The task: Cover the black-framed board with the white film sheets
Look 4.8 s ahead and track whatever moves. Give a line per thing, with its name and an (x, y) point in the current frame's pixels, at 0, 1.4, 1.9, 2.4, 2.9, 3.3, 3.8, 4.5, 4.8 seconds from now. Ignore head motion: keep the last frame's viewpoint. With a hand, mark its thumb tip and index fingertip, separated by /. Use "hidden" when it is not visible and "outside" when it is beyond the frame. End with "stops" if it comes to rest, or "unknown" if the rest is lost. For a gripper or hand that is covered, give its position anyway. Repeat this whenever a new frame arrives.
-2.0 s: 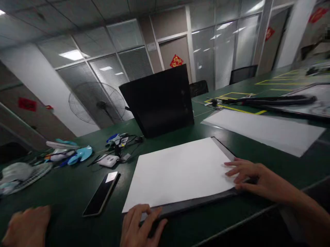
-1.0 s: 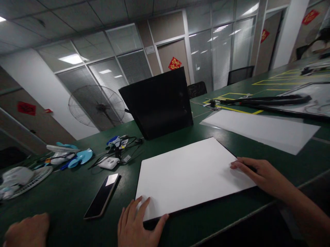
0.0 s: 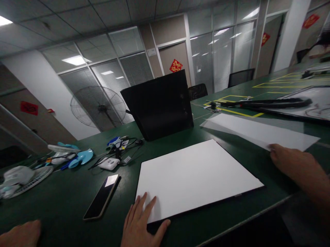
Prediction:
frosted translucent film sheet: (258, 131) (189, 177) (194, 179) (191, 177) (191, 177) (192, 178) (191, 177) (191, 177) hidden
glossy grey translucent film sheet: (273, 126) (273, 126) (255, 129) (257, 132) (260, 134) (261, 134) (259, 134) (215, 149) (185, 177)
left hand: (158, 219)/(153, 198) (159, 217)/(151, 201) (162, 220)/(151, 203) (161, 218)/(153, 203) (161, 219)/(152, 204) (161, 219)/(150, 207) (161, 219)/(152, 204) (162, 219)/(151, 204) (161, 217)/(143, 203)
right hand: (269, 154)/(270, 153) (243, 188)/(231, 181) (260, 151)/(263, 140) (265, 151)/(269, 147) (270, 153)/(269, 149) (260, 155)/(270, 149) (260, 153)/(269, 148) (249, 181)/(242, 172) (239, 203)/(224, 181)

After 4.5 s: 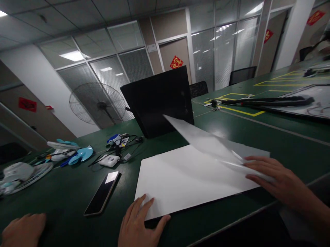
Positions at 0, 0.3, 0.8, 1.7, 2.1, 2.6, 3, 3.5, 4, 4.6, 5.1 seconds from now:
glossy grey translucent film sheet: (217, 146) (185, 174) (187, 177) (188, 177) stops
left hand: (162, 215)/(152, 200) (162, 213)/(144, 199) (158, 208)/(135, 188) (160, 212)/(154, 206) (163, 216)/(159, 212) (167, 223)/(167, 214) (167, 222)/(167, 212) (155, 211)/(150, 195) stops
right hand: (250, 178)/(243, 169) (240, 201)/(225, 179) (241, 200)/(227, 183) (244, 211)/(224, 179) (240, 195)/(227, 181) (242, 188)/(231, 180) (243, 189)/(233, 180) (242, 186)/(234, 179) stops

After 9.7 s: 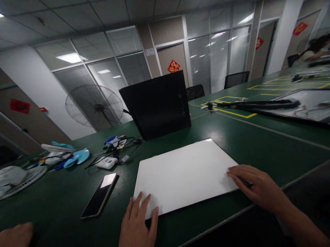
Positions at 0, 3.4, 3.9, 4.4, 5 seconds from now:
black-framed board: (187, 176) (252, 153) (234, 144) (231, 149) (188, 170)
glossy grey translucent film sheet: (186, 176) (253, 151) (246, 134) (252, 126) (252, 128)
left hand: (153, 212)/(150, 197) (202, 154)/(204, 152) (205, 141)/(212, 137) (192, 159)/(199, 154) (158, 215)/(167, 201)

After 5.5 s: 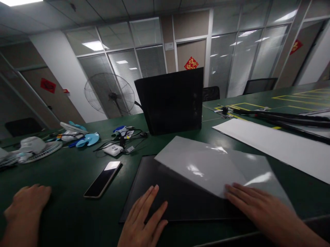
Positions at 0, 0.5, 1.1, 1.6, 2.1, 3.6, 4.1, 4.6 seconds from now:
frosted translucent film sheet: (273, 146) (273, 146) (273, 146) (266, 154) (260, 161) (180, 188) stops
glossy grey translucent film sheet: (237, 159) (186, 183) (188, 180) (188, 179) (188, 179) hidden hidden hidden
left hand: (159, 216)/(166, 204) (162, 223)/(167, 212) (158, 218)/(163, 205) (157, 214)/(154, 195) (157, 214)/(154, 195) (155, 217)/(148, 199) stops

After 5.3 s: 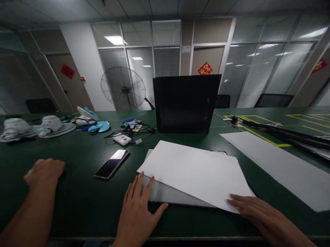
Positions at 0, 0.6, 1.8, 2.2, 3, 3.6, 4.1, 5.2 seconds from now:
thin translucent film sheet: (278, 163) (278, 163) (244, 168) (191, 175) (193, 177) (193, 177) (193, 177) (193, 172)
left hand: (160, 201)/(152, 177) (162, 202)/(155, 185) (161, 202)/(152, 180) (160, 200)/(148, 173) (161, 202)/(153, 185) stops
right hand: (250, 218)/(232, 209) (250, 218)/(240, 206) (272, 213)/(250, 195) (253, 217)/(231, 207) (249, 219)/(235, 201) (248, 213)/(240, 190) unknown

